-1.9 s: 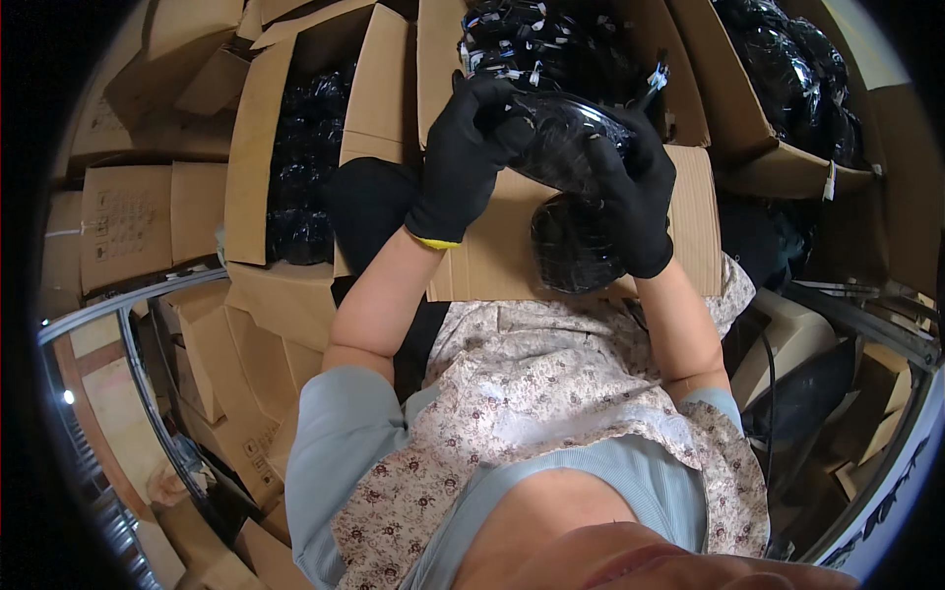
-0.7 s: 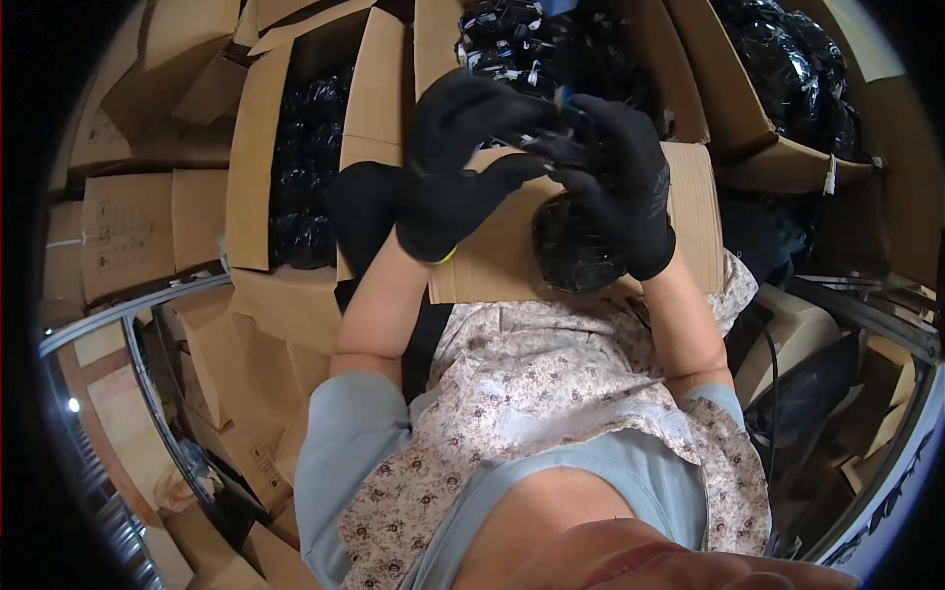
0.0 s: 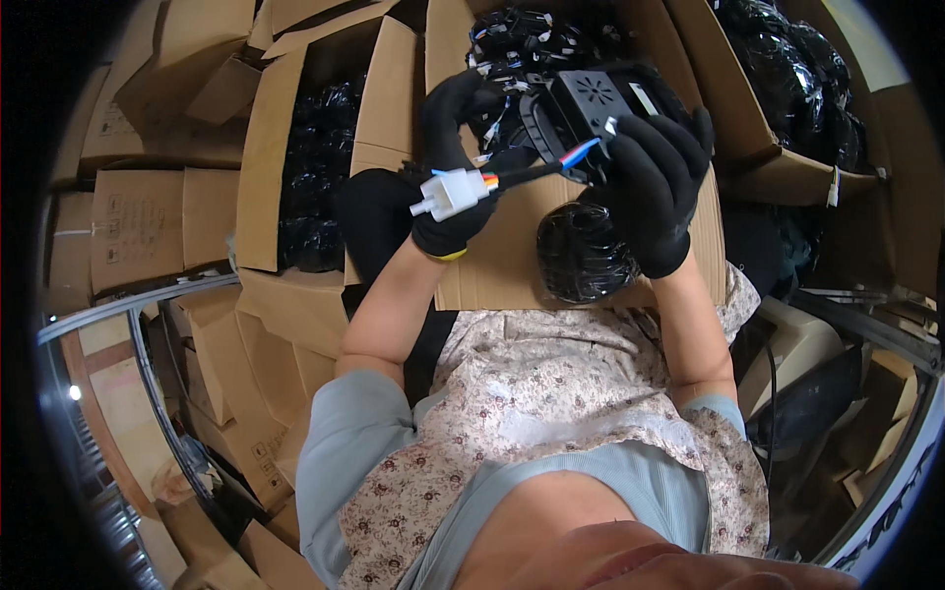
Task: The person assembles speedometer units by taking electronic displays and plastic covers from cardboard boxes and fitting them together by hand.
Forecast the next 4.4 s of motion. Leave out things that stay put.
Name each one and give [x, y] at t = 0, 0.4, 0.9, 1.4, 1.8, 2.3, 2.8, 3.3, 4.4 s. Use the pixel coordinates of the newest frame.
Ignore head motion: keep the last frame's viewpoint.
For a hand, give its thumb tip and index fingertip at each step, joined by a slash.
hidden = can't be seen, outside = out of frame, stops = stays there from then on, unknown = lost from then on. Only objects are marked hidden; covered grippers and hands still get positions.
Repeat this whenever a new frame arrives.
speedometer unit with cover and wires: [598, 121] [599, 141] [609, 138] [616, 128] [689, 28] hidden hidden hidden hidden
black speedometer display with wires: hidden hidden hidden hidden hidden hidden hidden [497, 67] [557, 119]
film-wrapped tinted plastic cover: [585, 254] [585, 254] [585, 254] [585, 254] [585, 254] [585, 254] [574, 266] [568, 256] [606, 153]
left hand: [530, 153]/[472, 76] [516, 154]/[532, 129] [531, 152]/[548, 117] [514, 135]/[547, 128] [529, 124]/[561, 145] [476, 142]/[488, 142] [506, 113]/[512, 105] [501, 96]/[497, 86] [535, 185]/[544, 134]
right hand: [592, 164]/[609, 137] [601, 192]/[604, 189] [595, 206]/[599, 203] [645, 164]/[690, 159] [706, 81]/[726, 62] [753, 34]/[756, 16] [578, 285]/[557, 238] [579, 298]/[552, 218] [563, 223]/[630, 132]

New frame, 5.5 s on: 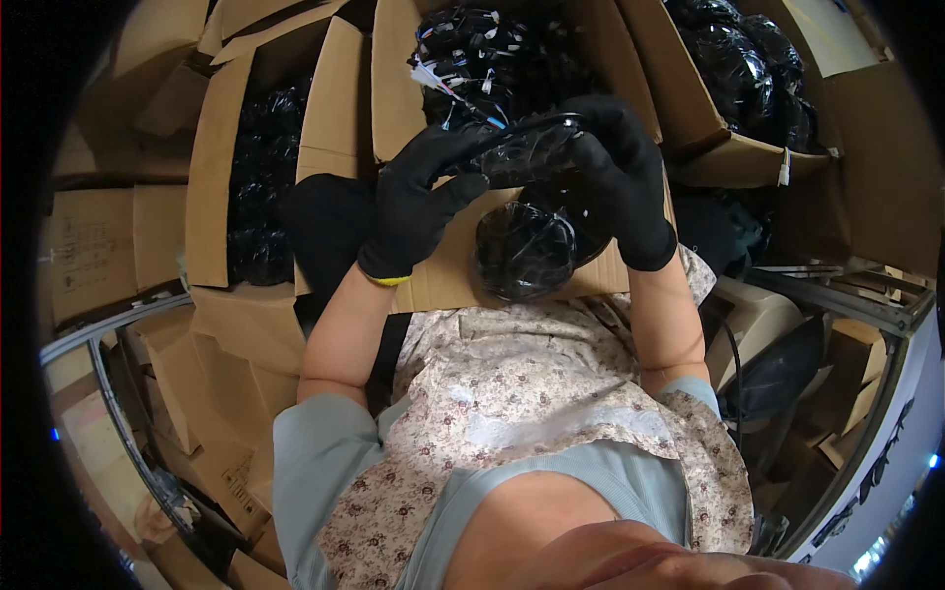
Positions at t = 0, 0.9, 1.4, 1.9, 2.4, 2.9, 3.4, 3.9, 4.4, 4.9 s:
black speedometer display with wires: [509, 133] [514, 87] [523, 103] [525, 132] [520, 143] [522, 126] [534, 131] [736, 29] hidden hidden
film-wrapped tinted plastic cover: [524, 153] [537, 98] [524, 119] [519, 151] [524, 102] [528, 143] [528, 145] [741, 22] hidden hidden
left hand: [485, 184]/[484, 137] [477, 137]/[453, 82] [485, 129]/[475, 88] [521, 161]/[523, 124] [484, 156]/[456, 93] [508, 173]/[490, 121] [520, 163]/[505, 120] [483, 117]/[478, 92] [461, 118]/[457, 109] [484, 147]/[478, 137]
right hand: [576, 136]/[573, 116] [575, 121]/[580, 86] [546, 143]/[580, 96] [526, 160]/[555, 106] [538, 175]/[562, 152] [548, 167]/[608, 129] [539, 156]/[552, 131] [771, 41]/[776, 37] [559, 244]/[550, 175] [585, 188]/[574, 169]

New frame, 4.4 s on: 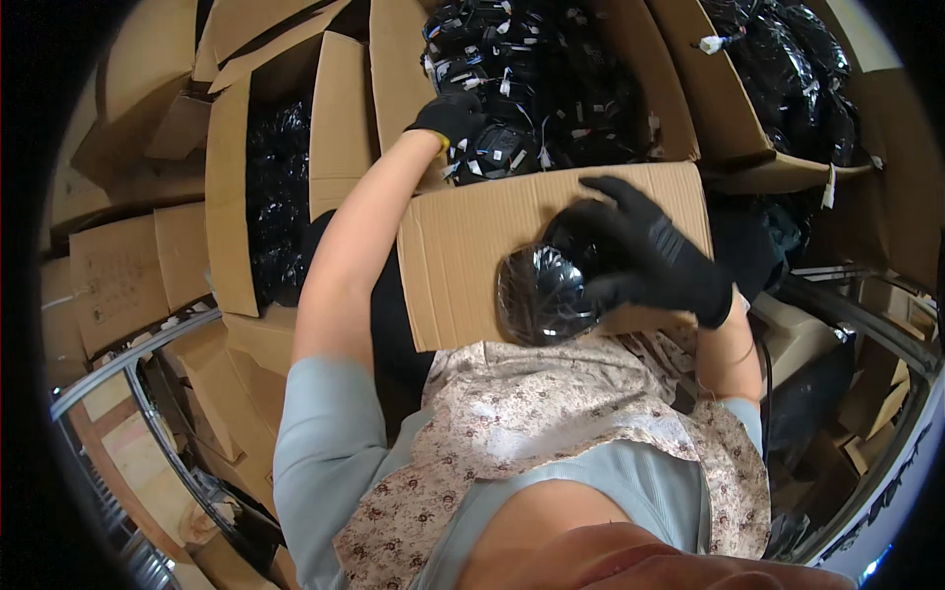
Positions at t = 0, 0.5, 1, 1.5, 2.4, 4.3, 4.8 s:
black speedometer display with wires: hidden hidden hidden [451, 123] [529, 184] [527, 200] [510, 216]
film-wrapped tinted plastic cover: [546, 294] [546, 294] [546, 294] [546, 294] [554, 281] [580, 230] [588, 240]
film-wrapped tinted plastic cover: [585, 236] [600, 237] [615, 239] [630, 240] [637, 258] stops
left hand: [482, 120]/[477, 110] [511, 143]/[504, 131] [502, 103]/[500, 90] [431, 127]/[422, 111] [490, 184]/[484, 156] [504, 287]/[500, 237] [495, 288]/[492, 247]
right hand: [588, 287]/[579, 211] [618, 220]/[606, 196] [616, 239]/[600, 216] [651, 239]/[642, 205] [560, 320]/[547, 263] [543, 302]/[618, 231] [553, 305]/[606, 248]

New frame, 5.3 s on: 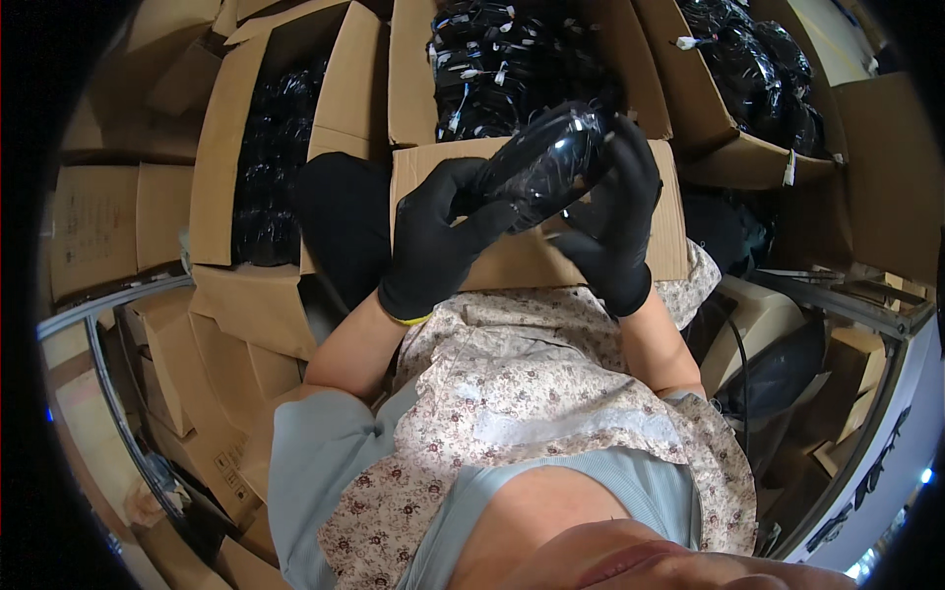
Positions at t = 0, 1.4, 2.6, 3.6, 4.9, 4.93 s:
black speedometer display with wires: [529, 150] [531, 126] [668, 18] hidden hidden hidden
film-wrapped tinted plastic cover: [548, 165] [545, 139] [673, 23] hidden hidden hidden
black speedometer display with wires: hidden hidden hidden hidden [530, 194] [530, 221]
film-wrapped tinted plastic cover: [616, 182] [616, 182] [616, 182] [663, 112] [653, 173] [651, 173]
film-wrapped tinted plastic cover: hidden hidden [617, 198] [663, 120] [650, 180] [648, 180]
left hand: [511, 210]/[494, 175] [468, 144]/[458, 101] [516, 103]/[498, 53] [615, 183]/[635, 160] [478, 190]/[488, 189] [484, 221]/[490, 221]
right hand: [552, 212]/[609, 137] [581, 159]/[585, 121] [685, 55]/[701, 38] [703, 178]/[658, 130] [647, 191]/[626, 170] [648, 191]/[627, 170]

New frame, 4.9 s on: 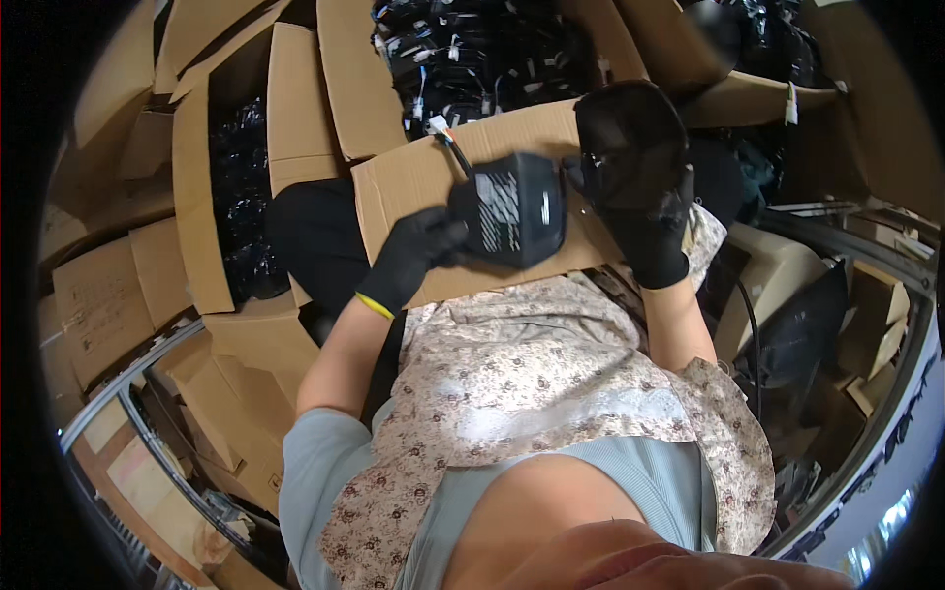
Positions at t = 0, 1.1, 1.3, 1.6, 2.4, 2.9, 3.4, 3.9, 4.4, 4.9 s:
black speedometer display with wires: [509, 211] [529, 242] [533, 242] [541, 235] [475, 152] [474, 154] [497, 173] [510, 180] [487, 150] [506, 130]
film-wrapped tinted plastic cover: [632, 143] [611, 218] [612, 220] [614, 213] [519, 209] [523, 212] [505, 204] [516, 206] [482, 183] [516, 155]
film-wrapped tinted plastic cover: [632, 147] [611, 226] [612, 228] [614, 222] hidden hidden hidden [588, 255] stops
left hand: [459, 223]/[468, 219] [525, 199]/[523, 188] [532, 201]/[525, 188] [525, 194]/[521, 185] [465, 223]/[463, 170] [467, 225]/[461, 183] [489, 225]/[481, 189] [489, 229]/[475, 192] [476, 183]/[447, 135] [482, 149]/[443, 79]
right hand: [633, 161]/[608, 135] [597, 255]/[632, 181] [602, 256]/[637, 183] [613, 245]/[646, 175] [507, 260]/[563, 167] [532, 249]/[539, 190] [508, 244]/[532, 198] [579, 163]/[565, 149] [529, 171]/[578, 113] [550, 169]/[559, 115]

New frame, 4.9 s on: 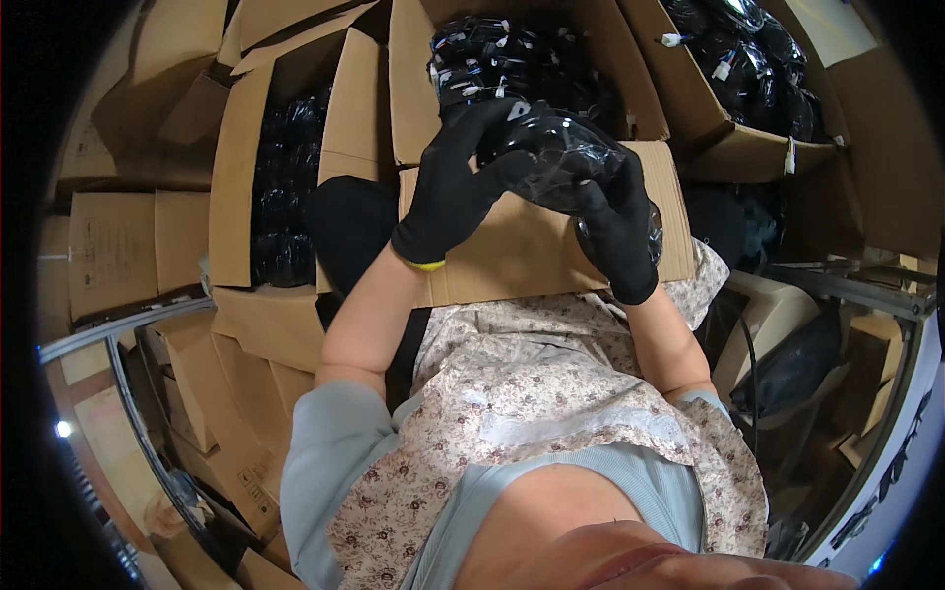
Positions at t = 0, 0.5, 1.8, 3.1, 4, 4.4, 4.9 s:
black speedometer display with wires: [546, 147] [554, 140] [602, 131] [599, 172] [570, 175] [572, 177] [587, 157]
film-wrapped tinted plastic cover: [558, 159] [554, 153] [607, 112] [596, 188] [558, 136] [568, 190] [571, 115]
left hand: [528, 158]/[502, 99] [533, 157]/[502, 98] [548, 189]/[566, 174] [572, 202]/[581, 134] [561, 215]/[558, 159] [564, 199]/[562, 151] [560, 204]/[567, 145]
right hand: [579, 183]/[589, 144] [568, 192]/[596, 140] [586, 199]/[591, 154] [584, 213]/[626, 178] [572, 234]/[588, 211] [570, 202]/[593, 181] [578, 220]/[596, 205]

